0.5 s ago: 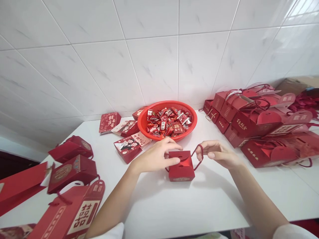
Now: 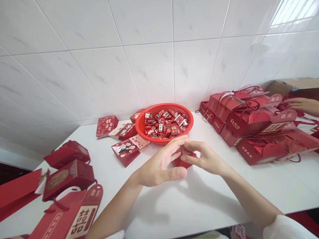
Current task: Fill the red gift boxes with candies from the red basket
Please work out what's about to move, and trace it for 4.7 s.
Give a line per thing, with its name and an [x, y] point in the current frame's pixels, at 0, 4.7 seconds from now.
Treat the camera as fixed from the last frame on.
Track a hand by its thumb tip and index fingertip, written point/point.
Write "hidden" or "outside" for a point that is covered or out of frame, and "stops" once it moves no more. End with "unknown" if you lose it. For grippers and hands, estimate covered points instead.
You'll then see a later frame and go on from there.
red and cream gift box with cartoon couple in red outfits: [124, 131] [113, 116]
left hand: [187, 173]/[192, 140] [101, 109]/[98, 106]
right hand: [181, 156]/[180, 157] [184, 167]/[180, 171]

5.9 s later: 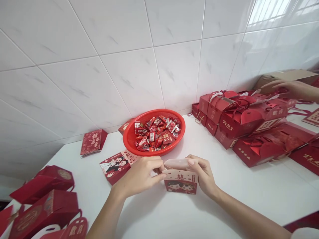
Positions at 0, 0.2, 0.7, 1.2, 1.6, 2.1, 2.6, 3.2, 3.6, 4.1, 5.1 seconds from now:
red and cream gift box with cartoon couple in red outfits: [180, 178] [177, 178] [176, 189] stops
left hand: [166, 173]/[161, 177] [162, 178]/[156, 181] [150, 142]/[151, 139] [159, 141]/[160, 128] [159, 133]/[160, 126] [157, 133]/[164, 120] [155, 128]/[159, 124] [156, 139]/[160, 128] [156, 126]/[157, 123] [158, 121]/[158, 119] [158, 120]/[158, 117]
right hand: [189, 158]/[189, 172] [183, 160]/[190, 173] [170, 125]/[171, 132] [160, 126]/[160, 126] [162, 123]/[163, 123] [159, 126]/[161, 123] [160, 122]/[164, 124] [163, 123]/[166, 121] [163, 118]/[165, 121] [161, 118]/[163, 120] [164, 117]/[166, 117]

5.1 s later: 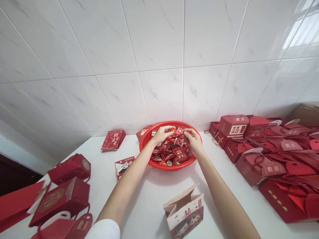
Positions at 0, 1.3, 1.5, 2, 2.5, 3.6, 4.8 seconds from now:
handful of red wrapped candies: [178, 133] [181, 133] [181, 131] [171, 134] [169, 141] [166, 151] [198, 134]
left hand: [176, 132]/[176, 129] [177, 139]/[180, 134] [177, 133]/[179, 125] [166, 137]/[163, 124] [168, 145]/[163, 133] [153, 147]/[155, 140] [179, 218]/[177, 225]
right hand: [183, 131]/[184, 131] [189, 129]/[190, 131] [189, 128]/[191, 130] [184, 129]/[188, 130] [175, 139]/[178, 137] [174, 143]/[174, 141] [203, 130]/[207, 127]

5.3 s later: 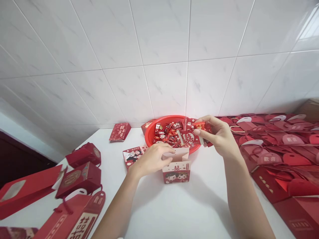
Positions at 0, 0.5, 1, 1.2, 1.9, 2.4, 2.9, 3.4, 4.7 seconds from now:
handful of red wrapped candies: [192, 133] [177, 147] [179, 154] [179, 155] hidden hidden hidden hidden hidden
left hand: [170, 157]/[177, 156] [176, 167]/[180, 150] [177, 169]/[178, 149] [176, 169]/[179, 150] [176, 168]/[179, 152] [177, 166]/[179, 151] [169, 154]/[177, 145] [168, 148]/[165, 129] [169, 144]/[165, 134]
right hand: [193, 131]/[197, 126] [178, 150]/[178, 145] [179, 157]/[177, 156] [179, 158]/[179, 159] [171, 141]/[173, 148] [178, 136]/[179, 139] [183, 145]/[181, 140] [176, 144]/[177, 145] [176, 132]/[180, 141]

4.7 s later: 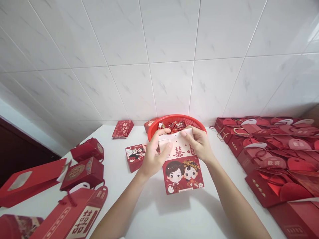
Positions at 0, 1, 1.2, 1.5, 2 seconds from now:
left hand: [174, 143]/[170, 132] [176, 144]/[170, 133] [173, 142]/[166, 129] [171, 142]/[167, 129] [167, 139]/[165, 143]
right hand: [182, 131]/[184, 140] [182, 131]/[190, 143] [183, 130]/[189, 143] [187, 128]/[189, 140] [181, 135]/[180, 137]

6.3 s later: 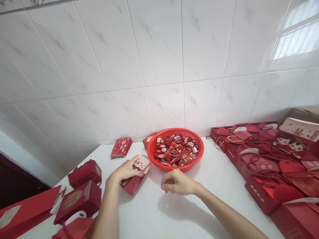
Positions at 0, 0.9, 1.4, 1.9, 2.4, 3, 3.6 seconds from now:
red and cream gift box with cartoon bride in white and groom: [136, 175] [159, 162] [185, 195] [179, 189] stops
left hand: [143, 173]/[140, 156] [158, 181]/[154, 143] [170, 170]/[167, 148] [172, 169]/[179, 169] [169, 158]/[174, 157] [191, 145]/[191, 144] [192, 142]/[194, 135]
right hand: [163, 190]/[164, 191] [176, 157]/[178, 164] [182, 157]/[184, 167] [179, 170]/[189, 177] [190, 157]/[189, 162] [202, 143]/[200, 146] [192, 138]/[190, 139]

